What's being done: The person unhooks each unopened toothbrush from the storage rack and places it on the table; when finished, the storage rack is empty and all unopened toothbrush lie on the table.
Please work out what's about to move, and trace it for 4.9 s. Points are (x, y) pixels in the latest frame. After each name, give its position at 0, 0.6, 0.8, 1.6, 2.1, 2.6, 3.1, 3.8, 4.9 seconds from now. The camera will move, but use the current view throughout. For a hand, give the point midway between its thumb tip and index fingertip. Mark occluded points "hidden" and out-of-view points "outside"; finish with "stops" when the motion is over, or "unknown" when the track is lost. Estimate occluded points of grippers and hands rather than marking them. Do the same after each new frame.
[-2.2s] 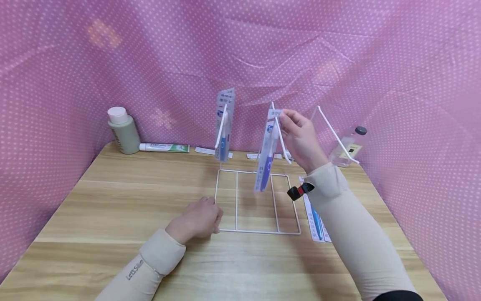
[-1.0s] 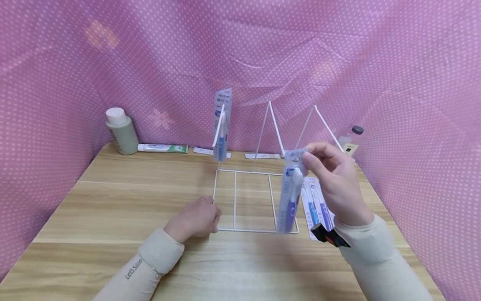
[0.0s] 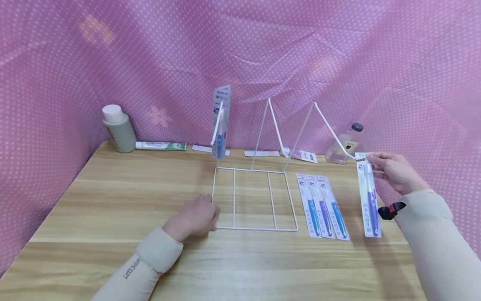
packaged purple toothbrush: (368, 196) (349, 203) stops
right hand: (360, 157) (340, 175) (340, 177) (338, 181) (336, 182) (335, 182) (335, 177) (290, 197) (279, 223)

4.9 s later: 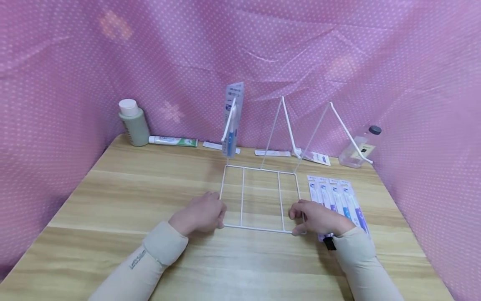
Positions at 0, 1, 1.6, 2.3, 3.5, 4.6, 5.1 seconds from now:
packaged blue toothbrush: (232, 123) (232, 123) (230, 130) (223, 154) (201, 176) (180, 190) (176, 192)
left hand: (217, 224) (225, 89) (226, 98) (216, 119) (193, 123) (179, 145) (175, 154)

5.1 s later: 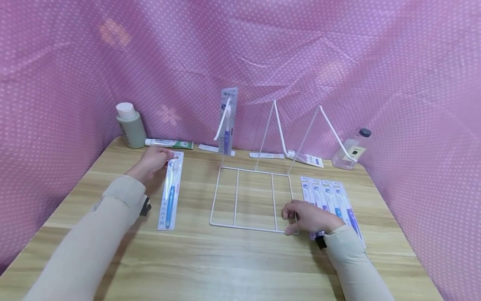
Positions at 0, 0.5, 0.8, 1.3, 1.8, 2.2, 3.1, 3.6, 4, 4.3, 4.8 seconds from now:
packaged blue toothbrush: (171, 191) (170, 195) (171, 196) (172, 199) (173, 199) (174, 206) stops
packaged purple toothbrush: (227, 122) (227, 122) (227, 122) (227, 122) (227, 122) (227, 122) (227, 122) (227, 125) (225, 129) (220, 135) (214, 154)
left hand: (171, 156) (170, 164) (171, 165) (171, 167) (172, 168) (172, 167) (221, 93) (222, 97) (220, 99) (217, 104) (211, 118)

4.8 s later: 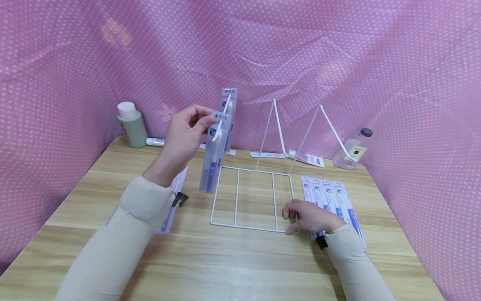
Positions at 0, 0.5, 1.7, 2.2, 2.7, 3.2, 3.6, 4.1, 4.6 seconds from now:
packaged purple toothbrush: (214, 153) (209, 174) (198, 180) (178, 177) (159, 174) (154, 184) (156, 191) (156, 194) (156, 198)
left hand: (212, 118) (206, 132) (198, 131) (175, 127) (155, 127) (157, 142) (160, 153) (161, 161) (159, 166)

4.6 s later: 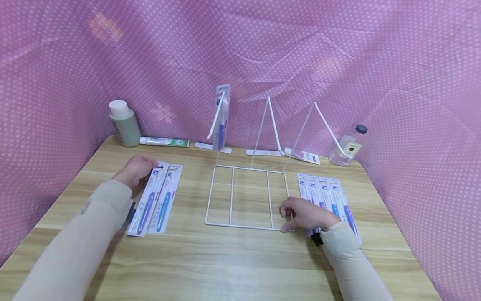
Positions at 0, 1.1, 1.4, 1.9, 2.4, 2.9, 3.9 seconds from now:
packaged purple toothbrush: (148, 199) (155, 211) stops
packaged purple toothbrush: (222, 118) (222, 118) (222, 118) (222, 118) (222, 119) (221, 125) (205, 162)
left hand: (154, 165) (155, 162) (172, 127) (211, 90) (217, 89) (216, 93) (206, 128)

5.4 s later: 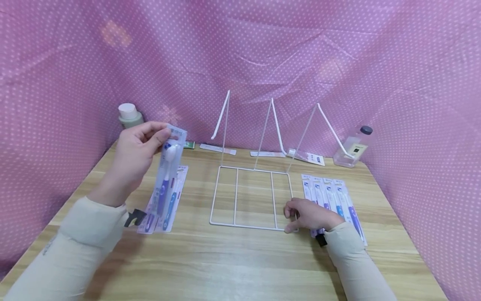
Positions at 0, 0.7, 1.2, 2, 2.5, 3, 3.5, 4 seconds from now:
packaged purple toothbrush: (168, 172) (140, 181) (139, 188) (142, 198) stops
left hand: (170, 130) (142, 139) (144, 151) (151, 167) (150, 166) (147, 166) (146, 168) unknown

